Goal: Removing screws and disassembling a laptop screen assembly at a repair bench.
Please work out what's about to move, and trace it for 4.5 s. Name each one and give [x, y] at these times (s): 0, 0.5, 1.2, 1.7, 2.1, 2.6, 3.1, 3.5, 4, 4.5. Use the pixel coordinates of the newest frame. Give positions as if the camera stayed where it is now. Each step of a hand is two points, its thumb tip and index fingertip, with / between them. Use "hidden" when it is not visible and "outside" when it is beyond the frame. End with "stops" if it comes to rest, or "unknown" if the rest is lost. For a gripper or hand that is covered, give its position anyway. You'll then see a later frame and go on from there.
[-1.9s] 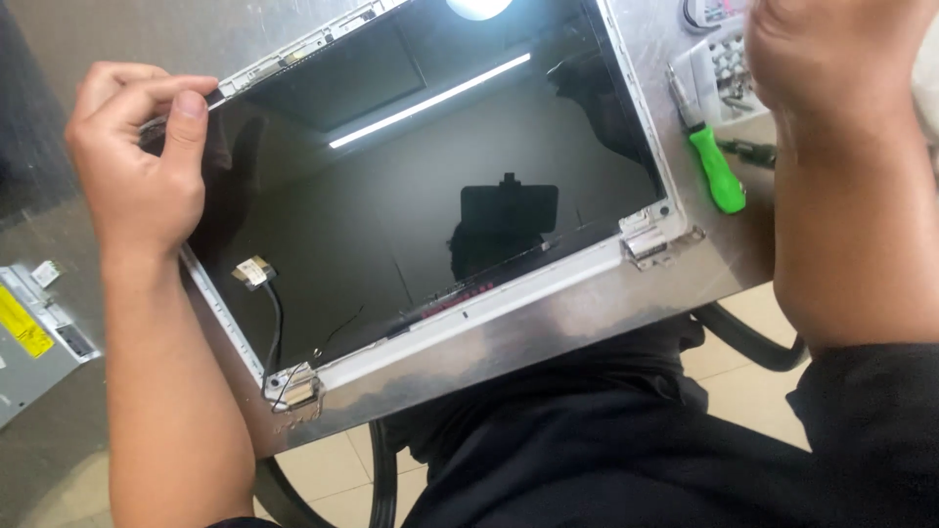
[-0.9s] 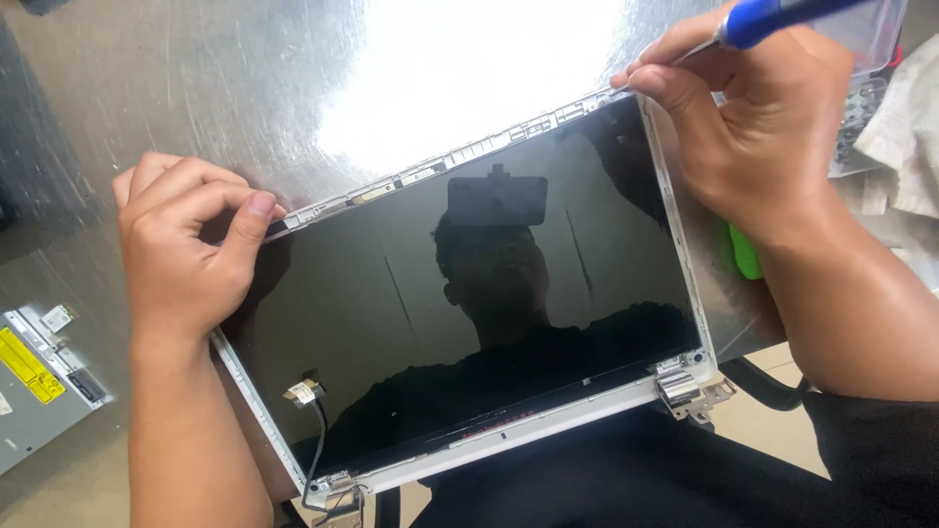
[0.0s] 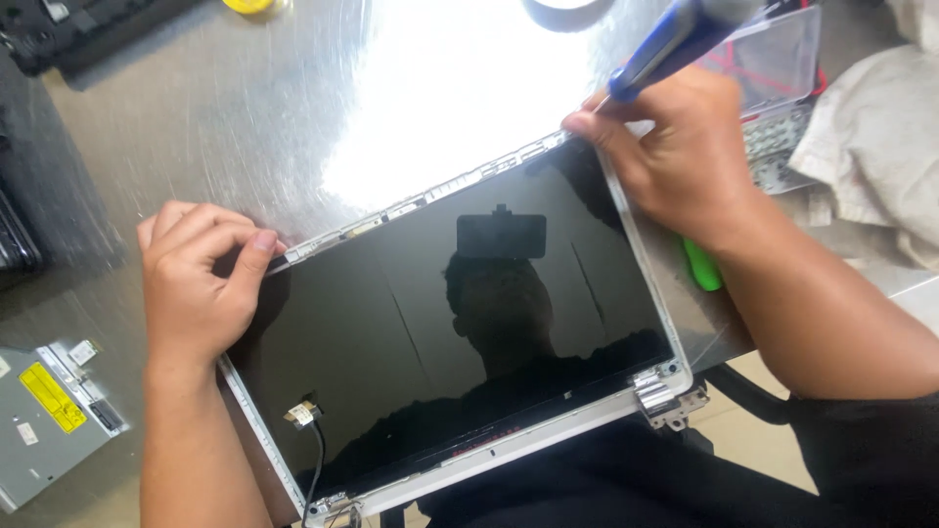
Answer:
blue and grey screwdriver: [663, 47] [614, 38] [619, 31] [605, 19] [580, 33] [628, 39] [641, 43] [640, 52] [643, 27] [649, 1]
left hand: [274, 228]/[271, 259] [519, 153]/[535, 17] [698, 16]/outside unknown
right hand: [568, 116]/[586, 115] [565, 119]/[604, 120] [578, 117]/[586, 112] [563, 124]/[590, 114] [565, 124]/[598, 122] [566, 114]/[610, 103] [575, 110]/[609, 97] [591, 120]/[613, 92] [573, 113]/[599, 87] [604, 82]/[596, 57]

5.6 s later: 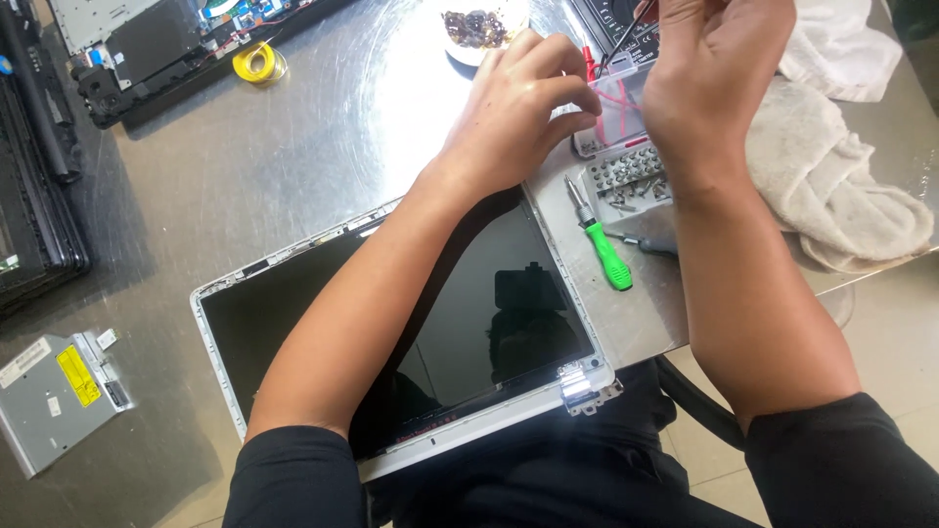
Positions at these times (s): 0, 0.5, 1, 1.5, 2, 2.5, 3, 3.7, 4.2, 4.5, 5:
blue and grey screwdriver: [628, 32] [629, 36] [629, 38] [659, 41] [644, 57] [587, 76] [569, 36] [523, 68] [530, 67] [526, 80] [489, 74]
left hand: [598, 122]/[589, 115] [583, 131]/[561, 115] [560, 111]/[556, 105] [568, 122]/[563, 123] [570, 129]/[561, 128] [426, 137]/[425, 140] [390, 123]/[407, 111] [444, 161]/[444, 150] [464, 189]/[472, 169] [464, 189]/[474, 168] [430, 83]/[451, 30]
right hand: outside/[656, 10] outside/[657, 9] outside/[658, 11] outside/[672, 10] outside/[641, 21] outside/[595, 20] [535, 65]/[543, 63] [487, 123]/[500, 121] [492, 122]/[499, 117] [485, 125]/[496, 118] [479, 130]/[504, 131]

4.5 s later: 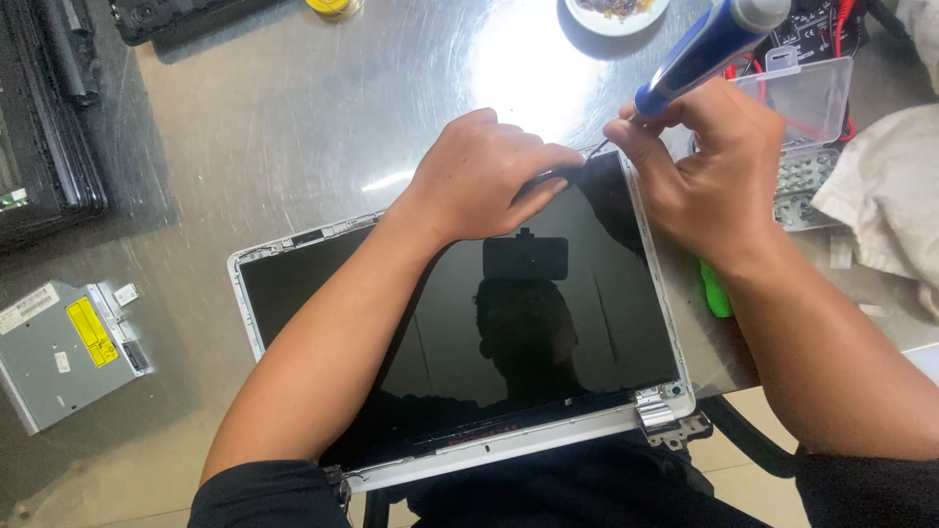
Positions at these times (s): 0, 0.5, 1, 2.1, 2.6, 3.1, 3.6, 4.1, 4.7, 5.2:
blue and grey screwdriver: [687, 70] [666, 61] [647, 63] [672, 93] [649, 103] [663, 108] [687, 82] [648, 74] [629, 66] [658, 69]
larger yellow tape roll with white core: hidden hidden hidden outside outside [513, 84] [484, 73] [484, 94] [487, 85] [487, 85]
left hand: [561, 183]/[578, 162] [628, 70]/[666, 1] [664, 65]/outside unknown
right hand: [615, 116]/[634, 111] [604, 121]/[637, 128] [612, 126]/[613, 118] [616, 143]/[622, 137] [613, 148]/[616, 140] [612, 150]/[616, 147] [616, 142]/[621, 136] [603, 144]/[603, 129] [605, 135]/[609, 124] [616, 141]/[626, 139]

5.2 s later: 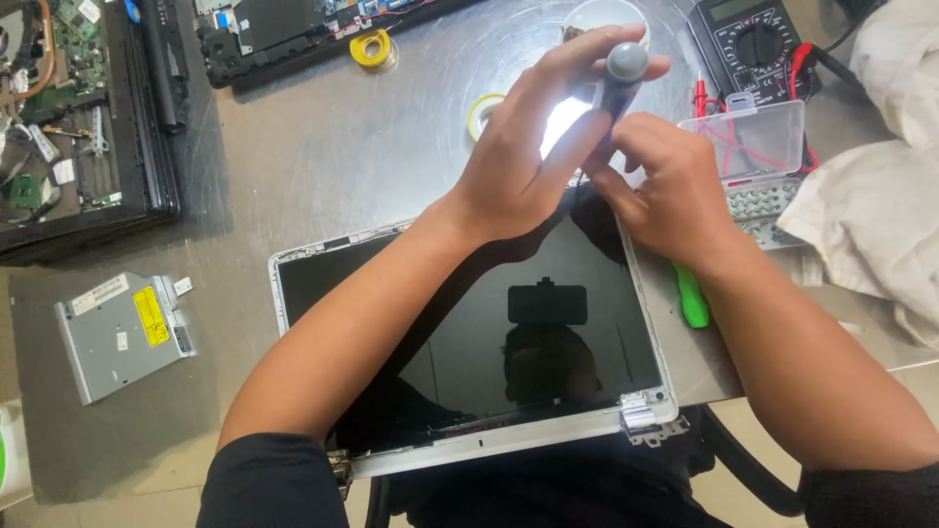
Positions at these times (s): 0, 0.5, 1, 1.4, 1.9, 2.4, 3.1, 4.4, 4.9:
laptop screen assembly: [469, 321] [469, 321] [469, 321] [469, 321] [469, 321] [469, 321] [469, 321] [445, 315] [448, 315]
blue and grey screwdriver: [613, 100] [605, 93] [622, 85] [627, 81] [656, 78] [716, 88] [697, 102] [681, 116] hidden
left hand: [617, 104]/[630, 43] [568, 125]/[571, 75] [563, 182]/[564, 167] [569, 180]/[566, 177] [570, 183]/[568, 176] [497, 116]/[502, 117] [417, 93]/[425, 78] [435, 261]/[421, 192] [416, 245]/[419, 195]
right hand: [595, 163]/[602, 161] [584, 156]/[586, 144] [593, 141]/[596, 144] [582, 148]/[602, 136] [590, 136]/[600, 122] [615, 126]/[625, 118] [622, 127]/[636, 118] [760, 90]/[746, 103] unknown

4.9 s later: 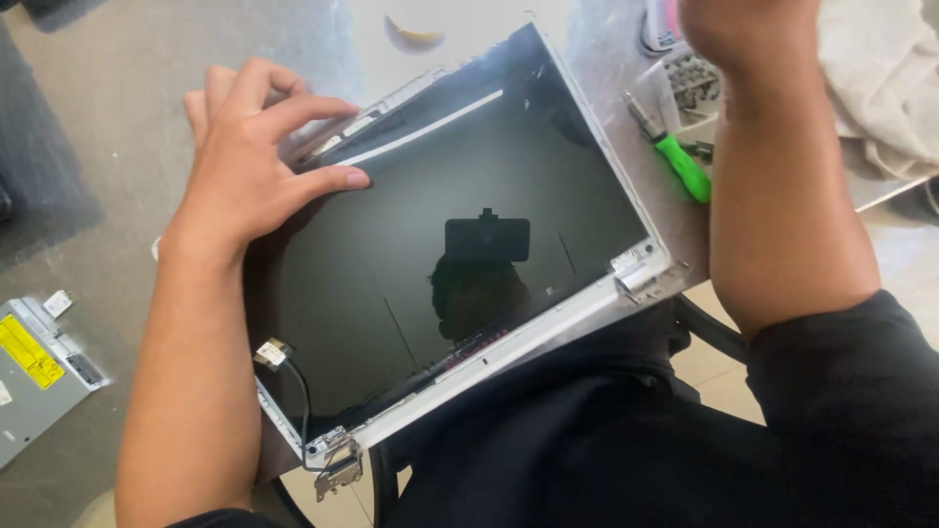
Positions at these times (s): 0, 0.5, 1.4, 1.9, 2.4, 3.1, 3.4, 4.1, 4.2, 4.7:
laptop screen assembly: [425, 257] [428, 227] [391, 204] [379, 186] stops
blue and grey screwdriver: hidden hidden outside [652, 23] [645, 34] [626, 58] [629, 56] [625, 77] [620, 74] [603, 63]
left hand: [368, 182]/[354, 117] [346, 158]/[324, 97] [321, 137]/[293, 63] [705, 7]/outside [701, 50]/outside [644, 78]/outside [629, 78]/[636, 2] [687, 85]/[671, 1] [666, 91]/outside [651, 86]/outside

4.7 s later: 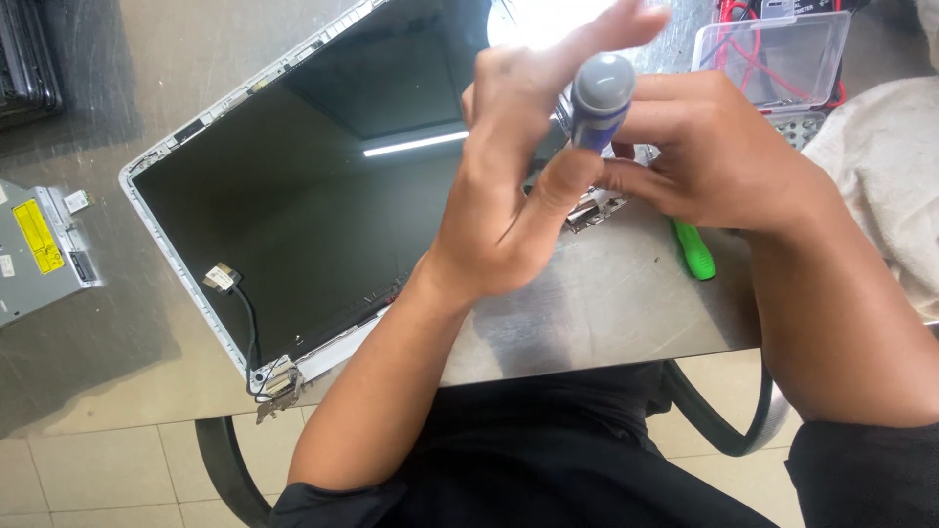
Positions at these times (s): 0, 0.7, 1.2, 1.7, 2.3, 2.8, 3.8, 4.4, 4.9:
blue and grey screwdriver: [594, 117] [649, 116] [613, 131] [612, 132] [612, 95] [632, 69] outside outside [736, 11]
left hand: [609, 153]/[614, 30] [619, 145]/[624, 102] [652, 172]/[599, 118] [639, 171]/[586, 104] [550, 168]/[565, 155] [565, 194]/[577, 181] [555, 107]/[534, 96] outside unknown
right hand: [582, 170]/[591, 158] [606, 161]/[599, 138] [585, 172]/[581, 155] [586, 172]/[580, 152] [578, 167]/[573, 148] [598, 148]/[574, 106] [702, 32]/outside [717, 12]/outside [654, 102]/[678, 50]

